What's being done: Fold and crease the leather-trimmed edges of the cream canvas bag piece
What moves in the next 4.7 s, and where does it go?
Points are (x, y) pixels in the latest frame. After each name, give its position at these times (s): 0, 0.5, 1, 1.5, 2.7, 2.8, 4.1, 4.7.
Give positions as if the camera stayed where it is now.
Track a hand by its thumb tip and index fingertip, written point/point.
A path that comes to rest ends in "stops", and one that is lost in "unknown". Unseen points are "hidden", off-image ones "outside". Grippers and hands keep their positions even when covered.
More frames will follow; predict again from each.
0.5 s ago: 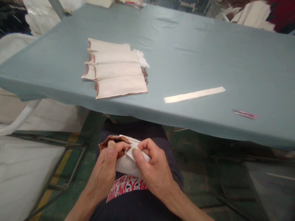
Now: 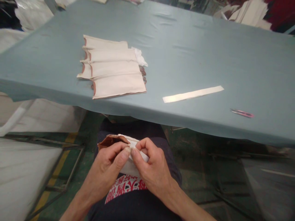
cream canvas bag piece with brown leather trim: (126, 160) (129, 161) (130, 163) (132, 164) (122, 159) (123, 162) (131, 165) (141, 161)
white fabric strip: (138, 153) (137, 152) (133, 152) (134, 153) (126, 142) (127, 147) (141, 186) (140, 181)
left hand: (131, 147)/(134, 159) (130, 150)/(136, 156) (129, 151)/(136, 155) (128, 153)/(133, 160) (125, 136)/(123, 147) (123, 135)/(121, 147) (132, 147)/(131, 154) (124, 152)/(139, 149)
right hand: (132, 149)/(136, 156) (132, 148)/(136, 155) (132, 146)/(137, 154) (133, 146)/(138, 155) (124, 140)/(129, 143) (127, 149)/(130, 152) (122, 159)/(149, 155) (132, 137)/(145, 154)

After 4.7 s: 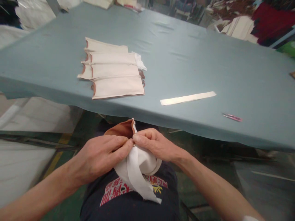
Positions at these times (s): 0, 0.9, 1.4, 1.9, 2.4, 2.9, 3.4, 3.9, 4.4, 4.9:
cream canvas bag piece with brown leather trim: (138, 158) (131, 146) (135, 159) (131, 167) (147, 161) (140, 172) (141, 170) (137, 170) (132, 175) (135, 172)
white fabric strip: (137, 177) (137, 191) (144, 204) (120, 193) (105, 188) (86, 181) hidden hidden hidden hidden
left hand: (122, 151)/(137, 147) (135, 163)/(125, 171) (136, 178)/(126, 198) (101, 158)/(100, 171) (141, 140)/(148, 144) (140, 136)/(139, 151) (140, 135)/(137, 148) (144, 138)/(132, 147) (128, 140)/(125, 150) (119, 145)/(136, 146)
right hand: (132, 134)/(143, 152) (139, 159)/(144, 166) (148, 184)/(149, 188) (161, 150)/(160, 148) (160, 142)/(161, 147) (143, 153)/(156, 146) (138, 149)/(155, 142) (140, 141)/(151, 143) (141, 140)/(144, 146) (136, 147)/(140, 149)

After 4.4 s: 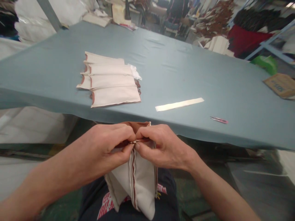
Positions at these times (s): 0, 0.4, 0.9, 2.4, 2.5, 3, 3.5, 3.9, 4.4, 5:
cream canvas bag piece with brown leather trim: (134, 175) (136, 172) (139, 170) (145, 183) (147, 179) (146, 173) (140, 166) (144, 170) (137, 166) (134, 167)
left hand: (129, 144)/(126, 153) (120, 148)/(136, 149) unknown
right hand: (140, 144)/(143, 149) (136, 149)/(140, 151) (142, 148)/(143, 151) (139, 162)/(151, 161) (137, 158)/(151, 160) (154, 134)/(156, 141) (154, 147)/(160, 147) (147, 140)/(151, 146) (144, 138)/(143, 142) (140, 144)/(139, 147)

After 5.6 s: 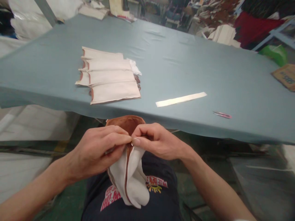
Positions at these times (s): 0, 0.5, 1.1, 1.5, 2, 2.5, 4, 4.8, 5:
cream canvas bag piece with brown leather trim: (129, 166) (133, 162) (137, 153) (144, 159) (145, 163) (125, 161) (137, 164) (140, 169) (140, 169)
right hand: (127, 144)/(137, 146) (137, 141)/(139, 147) (143, 130)/(147, 138) (143, 131)/(151, 139) (142, 133)/(152, 138) (147, 134)/(153, 134) (142, 132)/(147, 135) (141, 131)/(150, 136) (141, 136)/(144, 130)

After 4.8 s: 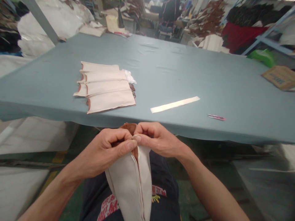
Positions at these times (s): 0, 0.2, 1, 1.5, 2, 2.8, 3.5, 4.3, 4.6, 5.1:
cream canvas bag piece with brown leather trim: (131, 177) (130, 177) (134, 164) (134, 156) (138, 149) (149, 145) stops
white fabric strip: (176, 104) (176, 104) (176, 104) (176, 104) (176, 104) (175, 102) (183, 103) (213, 95) (211, 82) (159, 91)
left hand: (137, 141)/(132, 157) (134, 138)/(125, 156) (126, 133)/(126, 148) (135, 132)/(134, 141) (139, 121)/(138, 131) (152, 118)/(154, 112) (151, 118)/(152, 114) (152, 114)/(154, 111) (151, 111)/(153, 110) (159, 129)/(151, 136)
right hand: (129, 139)/(140, 143) (131, 144)/(135, 138) (133, 153)/(134, 149) (143, 149)/(139, 142) (152, 111)/(155, 110) (160, 103)/(159, 109) (204, 91)/(201, 96) (226, 81)/(223, 84) (220, 72)/(213, 78) (166, 70)/(160, 85)

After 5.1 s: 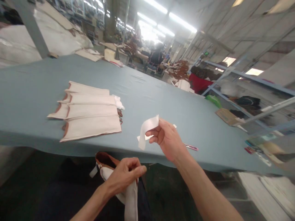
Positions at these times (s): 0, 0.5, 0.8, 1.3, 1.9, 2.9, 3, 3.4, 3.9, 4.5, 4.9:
cream canvas bag piece with brown leather trim: (124, 187) (124, 187) (124, 187) (124, 187) (94, 214) (97, 206) (100, 206) (103, 208) (111, 193) (103, 195) (99, 194)
white fabric strip: (147, 126) (132, 163) (112, 171) (105, 174) (117, 189) (112, 182) (112, 182) (114, 178) (122, 178) (106, 179) (104, 177)
left hand: (144, 166)/(136, 174) (120, 156)/(132, 151) (122, 173)/(128, 174) (116, 192)/(114, 213) (90, 184)/(93, 205) (110, 188)/(112, 191) (113, 188)/(112, 193) (112, 185)/(106, 190) (104, 176)/(105, 189) (103, 177)/(97, 195) (102, 173)/(94, 193)
right hand: (154, 116)/(149, 125) (147, 166)/(140, 170) (131, 185)/(131, 194) (99, 182)/(99, 192) (118, 190)/(110, 207) (113, 184)/(117, 198) (115, 184)/(116, 193) (113, 181)/(113, 191) (119, 178)/(120, 181) (108, 175)/(109, 179) (107, 172)/(109, 175)

